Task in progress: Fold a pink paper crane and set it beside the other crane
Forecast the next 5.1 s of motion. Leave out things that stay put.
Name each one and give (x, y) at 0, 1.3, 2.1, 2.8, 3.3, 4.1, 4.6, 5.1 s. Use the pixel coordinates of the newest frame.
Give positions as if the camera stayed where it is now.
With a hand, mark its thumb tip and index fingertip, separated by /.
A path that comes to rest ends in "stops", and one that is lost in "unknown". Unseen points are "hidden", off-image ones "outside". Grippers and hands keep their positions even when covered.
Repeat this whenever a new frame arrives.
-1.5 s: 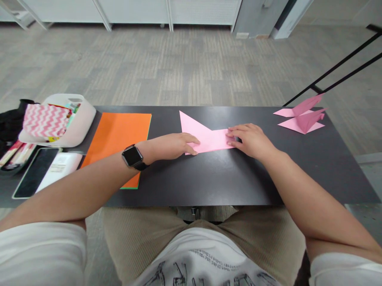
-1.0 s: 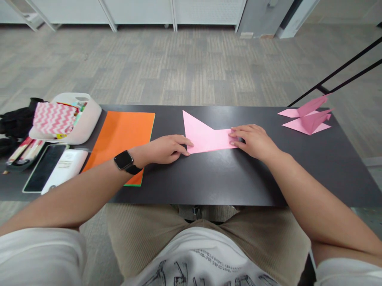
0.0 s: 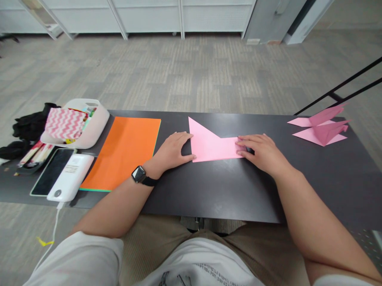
left hand: (195, 157)/(194, 137) (196, 160)/(196, 147) (193, 159)/(211, 160) (215, 172)/(218, 160) (220, 173)/(222, 160) (208, 156)/(224, 154) (211, 158)/(229, 159) (213, 158)/(228, 159)

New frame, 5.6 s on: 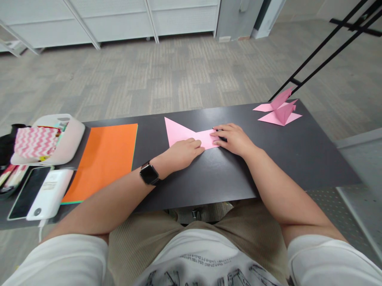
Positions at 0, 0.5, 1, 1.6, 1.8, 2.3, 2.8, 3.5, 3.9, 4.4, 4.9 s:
left hand: (197, 153)/(204, 151) (211, 162)/(210, 148) (218, 161)/(217, 147) (225, 164)/(219, 146) (219, 162)/(214, 149) (218, 165)/(210, 150) (209, 167)/(198, 151) (187, 170)/(175, 160) (161, 148)/(165, 143) (175, 155)/(175, 139) (172, 153)/(175, 140)
right hand: (214, 142)/(210, 136) (215, 138)/(209, 135) (216, 138)/(209, 135) (215, 137)/(209, 135) (215, 139)/(209, 135) (214, 142)/(209, 135) (214, 142)/(209, 135) (215, 142)/(210, 135) (214, 142)/(210, 136) (215, 140)/(210, 134) (203, 148)/(197, 141)

